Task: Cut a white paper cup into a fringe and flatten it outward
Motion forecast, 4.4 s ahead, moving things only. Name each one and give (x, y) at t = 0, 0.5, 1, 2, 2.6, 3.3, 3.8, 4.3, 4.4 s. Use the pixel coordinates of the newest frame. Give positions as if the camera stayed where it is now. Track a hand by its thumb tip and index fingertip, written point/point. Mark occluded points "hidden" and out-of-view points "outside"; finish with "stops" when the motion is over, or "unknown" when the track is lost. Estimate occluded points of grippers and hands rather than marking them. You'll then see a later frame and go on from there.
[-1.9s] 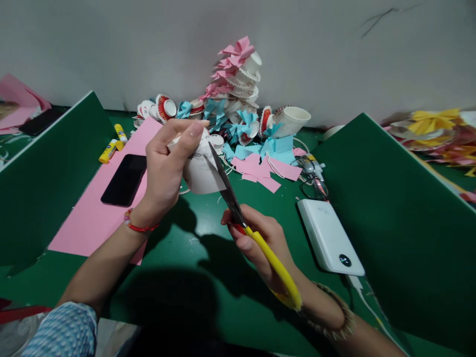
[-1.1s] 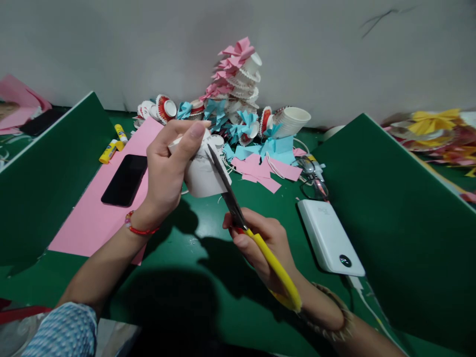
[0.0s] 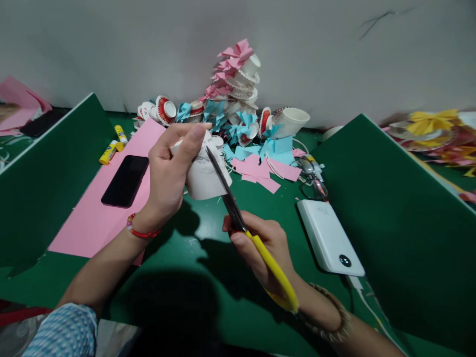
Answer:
left hand: (201, 126)/(208, 129) (201, 126)/(210, 130) (201, 126)/(210, 130) (190, 115)/(201, 121) (197, 119)/(202, 124) (195, 121)/(204, 126) (197, 120)/(201, 127) (196, 121)/(205, 130) (196, 121)/(206, 129)
right hand: (227, 233)/(230, 243) (224, 230)/(230, 243) (221, 228)/(230, 243) (259, 273)/(222, 226) (256, 266)/(223, 225) (255, 258)/(225, 229) (249, 251)/(229, 236) (243, 246)/(232, 237) (241, 244)/(232, 238)

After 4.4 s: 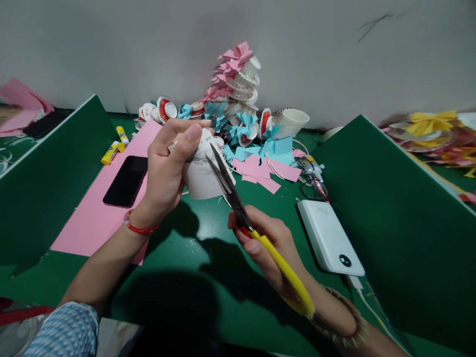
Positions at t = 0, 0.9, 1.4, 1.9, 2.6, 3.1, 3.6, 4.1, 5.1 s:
white paper cup: (204, 169) (205, 170) (205, 170) (205, 171) (195, 161) (200, 165) stops
left hand: (198, 122)/(207, 130) (203, 126)/(210, 132) (201, 125)/(209, 132) (202, 127)/(208, 132) (190, 120)/(194, 116) (203, 129)/(203, 124) (206, 131)/(203, 127) (201, 127)/(201, 134) (203, 129)/(203, 139)
right hand: (242, 242)/(232, 237) (233, 238)/(234, 241) (232, 233)/(236, 243) (228, 230)/(236, 244) (255, 275)/(223, 229) (255, 265)/(224, 226) (253, 256)/(226, 227) (253, 250)/(230, 231) (235, 235)/(236, 236)

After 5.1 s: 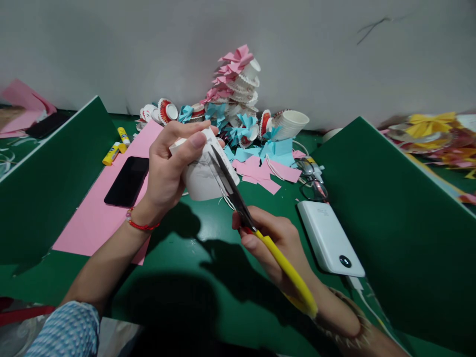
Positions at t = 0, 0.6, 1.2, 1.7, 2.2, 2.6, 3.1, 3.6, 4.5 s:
left hand: (204, 131)/(204, 140) (203, 130)/(204, 138) (203, 132)/(207, 141) (193, 126)/(195, 122) (195, 130)/(193, 123) (202, 133)/(194, 128) (202, 136)/(197, 128) (199, 135)/(200, 130) (196, 134)/(198, 132)
right hand: (236, 235)/(236, 236) (233, 234)/(241, 241) (227, 229)/(239, 241) (244, 265)/(223, 228) (254, 269)/(225, 231) (253, 261)/(226, 229) (253, 257)/(227, 228) (252, 251)/(231, 233) (243, 247)/(235, 242)

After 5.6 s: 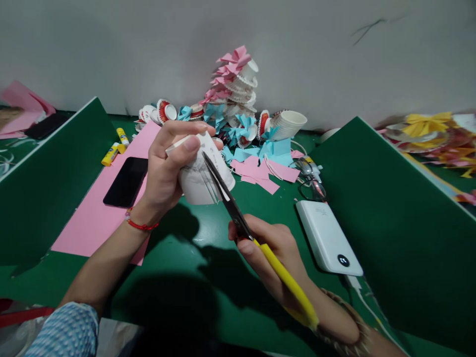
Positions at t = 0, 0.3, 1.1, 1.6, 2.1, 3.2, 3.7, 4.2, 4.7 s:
white paper cup: (200, 171) (200, 172) (192, 163) (194, 165) (196, 168) stops
left hand: (196, 132)/(202, 137) (195, 136)/(205, 138) (186, 132)/(188, 123) (189, 132)/(191, 128) (194, 137)/(196, 131) (195, 142)/(194, 137) (194, 137)/(195, 138) (195, 138)/(196, 139) (198, 140)/(200, 135)
right hand: (235, 240)/(234, 249) (228, 237)/(234, 250) (249, 278)/(222, 233) (250, 279)/(223, 232) (252, 267)/(227, 235) (236, 247)/(232, 239) (231, 242)/(236, 243) (223, 237)/(238, 245) (224, 236)/(236, 240)

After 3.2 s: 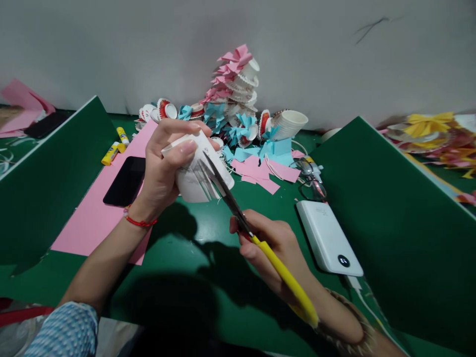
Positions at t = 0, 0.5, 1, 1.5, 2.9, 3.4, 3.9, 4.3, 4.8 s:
right hand: (236, 247)/(232, 239) (231, 242)/(236, 243) (224, 237)/(238, 245) (224, 236)/(236, 240) (247, 261)/(228, 229) (248, 260)/(228, 228) (248, 258)/(226, 227) (252, 254)/(230, 233) (243, 249)/(232, 234)

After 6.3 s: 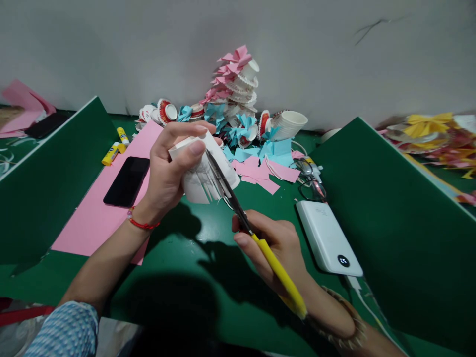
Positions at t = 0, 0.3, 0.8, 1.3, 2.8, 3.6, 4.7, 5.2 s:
white paper cup: (204, 170) (204, 169) (203, 165) (190, 159) (199, 166) (199, 166) (201, 166) (204, 167)
left hand: (202, 145)/(202, 136) (200, 145)/(204, 137) (203, 142)/(203, 126) (190, 129)/(186, 126) (202, 139)/(196, 135) (202, 140)/(195, 136) (201, 137)/(196, 136) (204, 138)/(199, 138)
right hand: (226, 231)/(239, 242) (225, 230)/(239, 242) (222, 234)/(233, 235) (230, 261)/(223, 227) (240, 255)/(228, 229) (245, 248)/(230, 230) (232, 237)/(232, 236) (232, 234)/(237, 244)

